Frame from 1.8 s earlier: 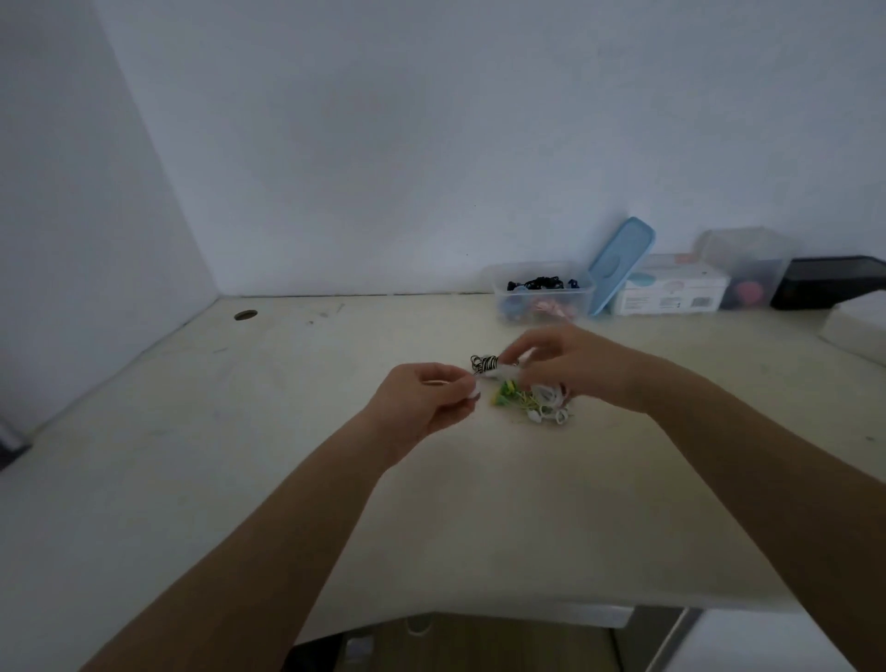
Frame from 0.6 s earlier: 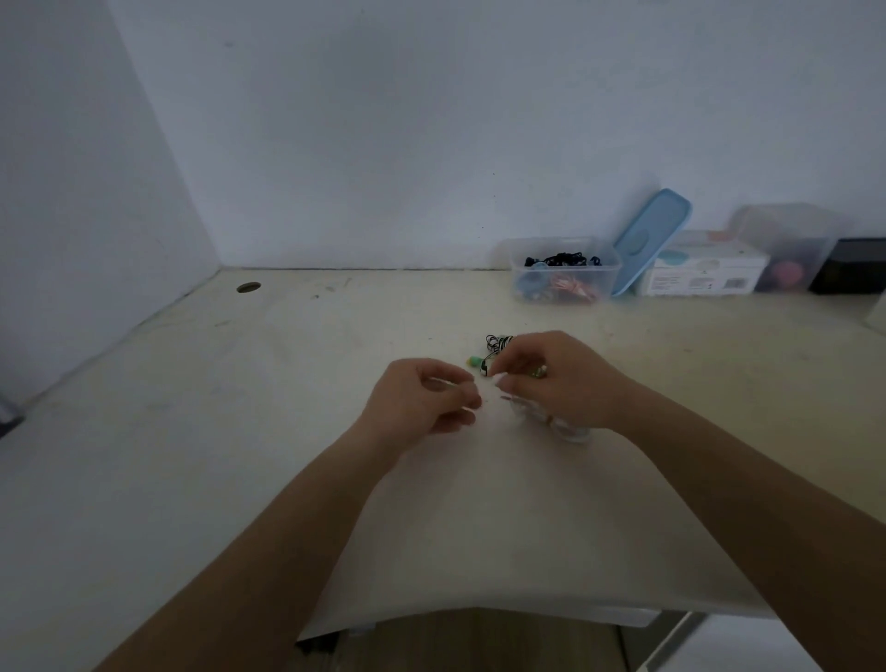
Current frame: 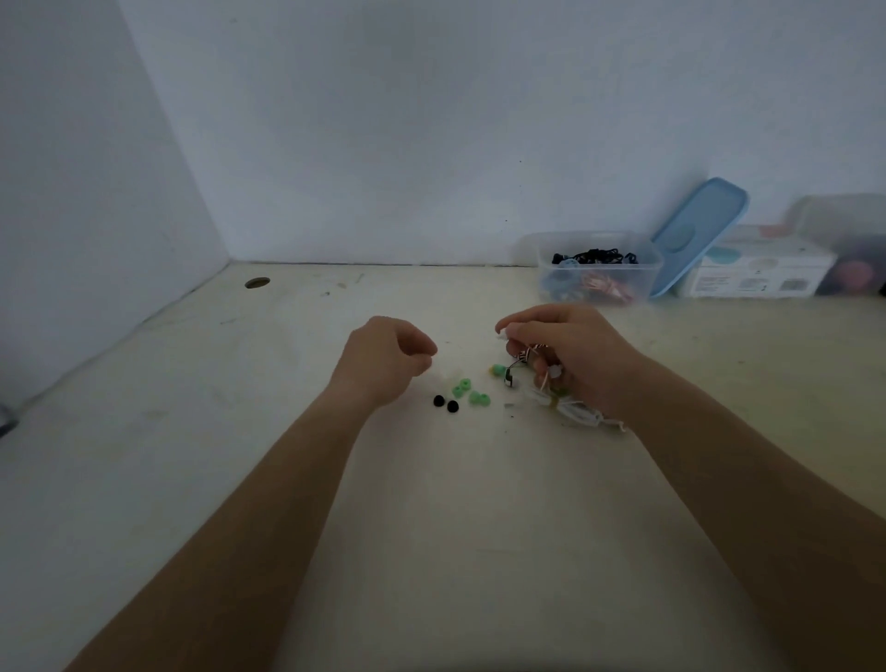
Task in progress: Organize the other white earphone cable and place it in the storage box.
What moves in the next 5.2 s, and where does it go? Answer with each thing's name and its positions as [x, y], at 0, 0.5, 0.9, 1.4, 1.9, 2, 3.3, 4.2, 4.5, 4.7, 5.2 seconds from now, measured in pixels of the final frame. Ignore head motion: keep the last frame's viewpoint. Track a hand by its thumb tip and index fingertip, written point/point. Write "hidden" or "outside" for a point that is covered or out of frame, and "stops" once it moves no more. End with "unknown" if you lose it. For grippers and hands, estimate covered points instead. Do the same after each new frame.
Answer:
translucent white ear tip: hidden hidden [436, 359] [481, 363] [485, 368] [485, 366] [489, 367] [488, 364] [489, 363] stops
left hand: [426, 356]/[435, 349] [427, 390]/[435, 380] [429, 366]/[434, 360] [474, 366]/[481, 358] [478, 372]/[478, 363] [476, 373]/[480, 364] [487, 370]/[488, 360] [486, 367]/[491, 358] [485, 367]/[490, 358] [488, 365]/[494, 355] [488, 367]/[495, 346]
right hand: [509, 335]/[497, 335] [501, 349]/[490, 350] [503, 359]/[495, 359] [501, 359]/[496, 356] [500, 362]/[494, 358] [502, 362]/[495, 359] [498, 362]/[495, 360] [499, 361]/[492, 358] [502, 360]/[496, 357] stops

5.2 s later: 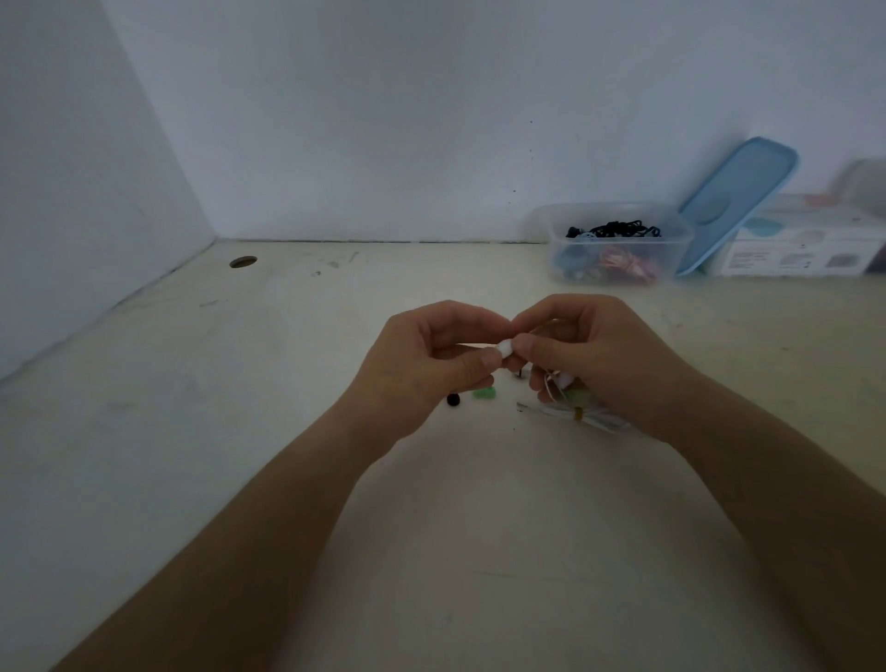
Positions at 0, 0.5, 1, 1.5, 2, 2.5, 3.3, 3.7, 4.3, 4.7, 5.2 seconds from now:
translucent white ear tip: [503, 349] [500, 353] [514, 434] [483, 423] stops
left hand: [494, 356]/[502, 331] [495, 356]/[502, 339] [521, 439]/[525, 418] [402, 358]/[425, 355] [432, 363]/[447, 347] [414, 361]/[429, 354] [496, 370]/[498, 345] [482, 355]/[493, 335] [488, 360]/[498, 340] stops
right hand: [517, 344]/[509, 339] [556, 399]/[508, 355] [537, 335]/[545, 323] [535, 346]/[515, 335] [526, 357]/[511, 346] [524, 362]/[510, 349] [521, 363]/[516, 344] [520, 353]/[514, 340] stops

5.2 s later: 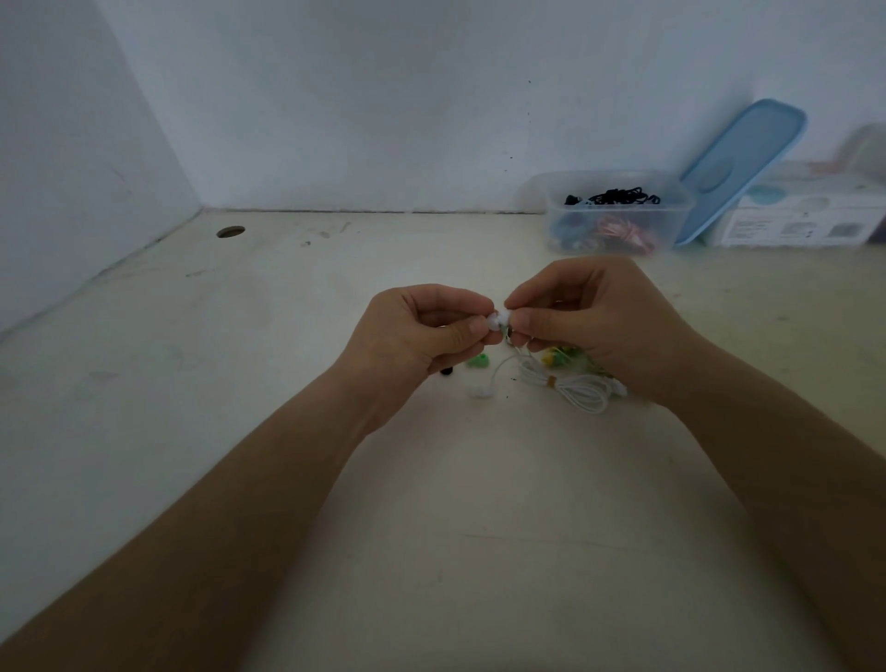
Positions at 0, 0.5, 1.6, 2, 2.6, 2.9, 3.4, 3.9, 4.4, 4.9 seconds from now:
white earphones with tan tie: [561, 384] [559, 383] [556, 349] [587, 260] [645, 138] [647, 182] stops
white earphones with grey tie: hidden hidden hidden [643, 332] [643, 332] [643, 332] [643, 332] [643, 332] [642, 311] [683, 196]
translucent white ear tip: [494, 321] [495, 314] [552, 239] [614, 153] hidden hidden hidden hidden hidden hidden
left hand: [488, 327]/[489, 309] [482, 319]/[492, 301] [551, 356]/[541, 330] [607, 285]/[588, 269] [645, 144]/[638, 131] [617, 170]/[620, 136] [593, 187]/[605, 177] [574, 326]/[586, 312] [572, 342]/[575, 316] [573, 319]/[582, 297]
right hand: [511, 320]/[508, 306] [512, 313]/[506, 301] [549, 251]/[535, 242] [605, 160]/[595, 154] [699, 118]/[704, 107] [688, 166]/[678, 151] [726, 179]/[695, 177] [644, 309]/[635, 304] [641, 307]/[636, 299] [675, 212]/[676, 191]

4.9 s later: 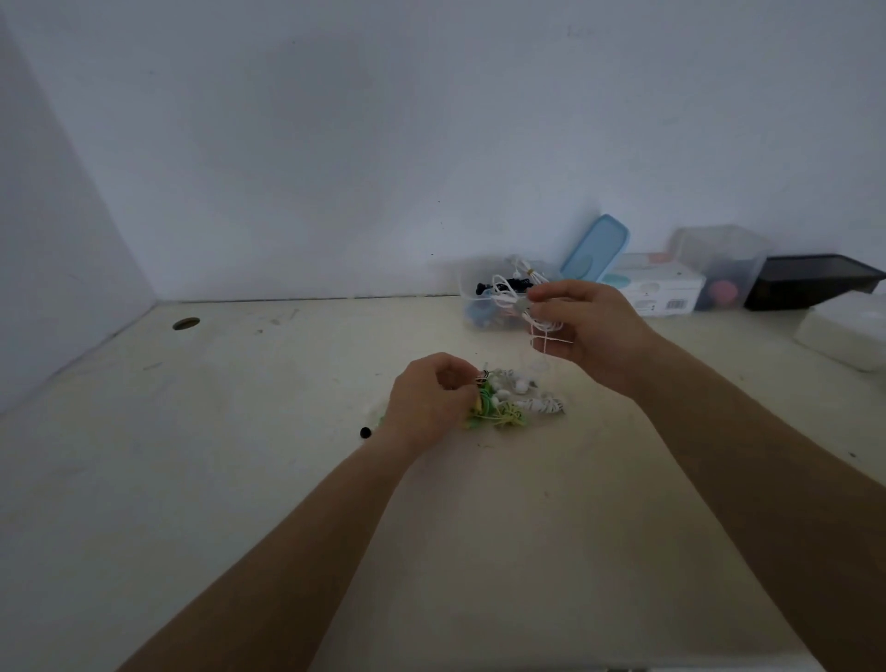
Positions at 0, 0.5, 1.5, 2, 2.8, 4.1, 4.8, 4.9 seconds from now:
white earphones with grey tie: [526, 306] [488, 348] [482, 507] [474, 503] [455, 441] [443, 435] stops
left hand: [474, 390]/[478, 373] [480, 409]/[495, 394] [464, 462]/[462, 448] [460, 448]/[440, 435] [334, 379]/[347, 372] [381, 387]/[373, 372] [404, 397]/[402, 370] [404, 399]/[404, 370]
right hand: [529, 313]/[527, 299] [488, 357]/[479, 325] [467, 450]/[461, 453] [459, 438]/[457, 442] [429, 384]/[422, 379] [430, 386]/[421, 386] [424, 386]/[423, 383] [423, 386]/[421, 382]

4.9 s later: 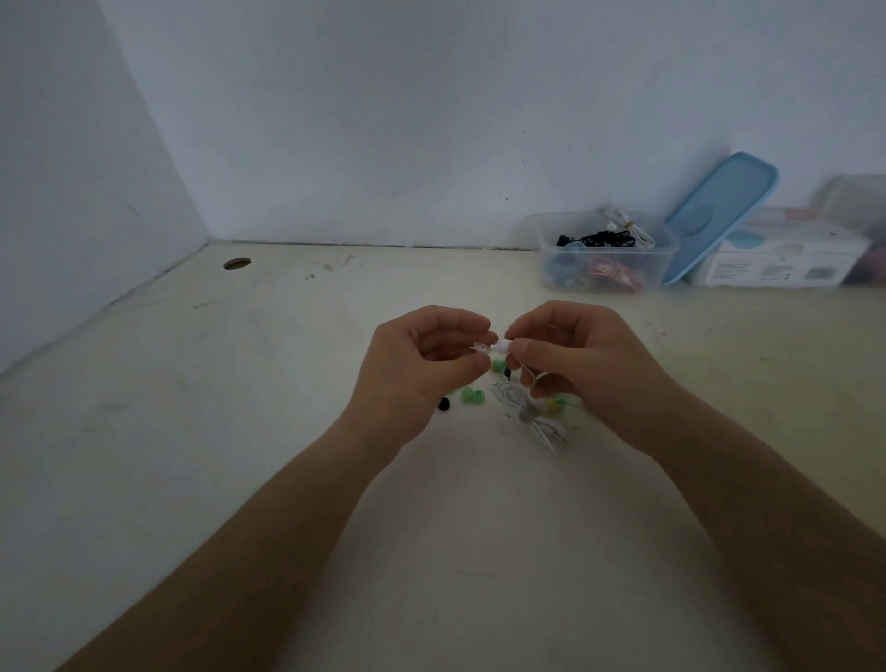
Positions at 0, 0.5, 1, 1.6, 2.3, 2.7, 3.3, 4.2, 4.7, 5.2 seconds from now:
white earphones with grey tie: [527, 412] [527, 413] [528, 413] [529, 412] [533, 412] [535, 412] [531, 416] [506, 428] [506, 406] [551, 369]
translucent white ear tip: [482, 348] [486, 351] [492, 346] [496, 352] [497, 365] [499, 362] [503, 356] [509, 349] [489, 347] [514, 399]
left hand: [482, 362]/[484, 328] [487, 366]/[489, 326] [482, 354]/[482, 318] [496, 361]/[487, 330] [508, 370]/[496, 342] [507, 367]/[498, 340] [504, 371]/[507, 337] [498, 354]/[511, 334] [486, 347]/[498, 334] [516, 425]/[523, 407]
right hand: [508, 349]/[506, 344] [507, 348]/[508, 347] [509, 347]/[508, 344] [510, 350]/[505, 346] [512, 365]/[506, 353] [513, 358]/[505, 351] [519, 358]/[517, 345] [502, 416]/[509, 398] [513, 368]/[511, 380] [561, 307]/[555, 312]

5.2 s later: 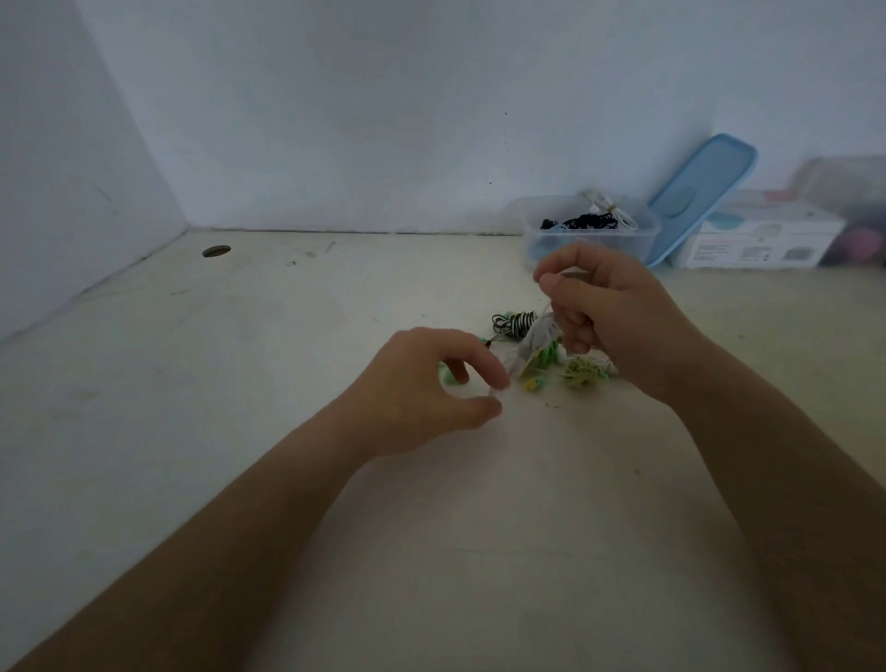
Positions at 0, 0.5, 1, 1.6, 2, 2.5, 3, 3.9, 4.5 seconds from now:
white earphones with grey tie: [532, 346] [511, 344] [506, 353] [510, 348] [512, 349] [510, 351] [508, 351] [507, 357] [506, 362]
translucent white ear tip: [494, 375] [517, 423] [517, 423] [518, 415] [518, 411] [518, 410] [525, 398] stops
left hand: [496, 402]/[503, 385] [395, 325]/[410, 321] [401, 350]/[420, 345] [407, 351]/[421, 349] [403, 353]/[428, 344] [408, 348]/[416, 349] [470, 337]/[475, 321] [472, 337]/[475, 311] [474, 342]/[475, 324]
right hand: [541, 284]/[535, 288] [531, 301]/[504, 291] [501, 324]/[515, 317] [521, 306]/[514, 302] [519, 308]/[514, 306] [513, 310]/[509, 308] [505, 319]/[505, 311] [500, 325]/[494, 316] [501, 333]/[494, 324]

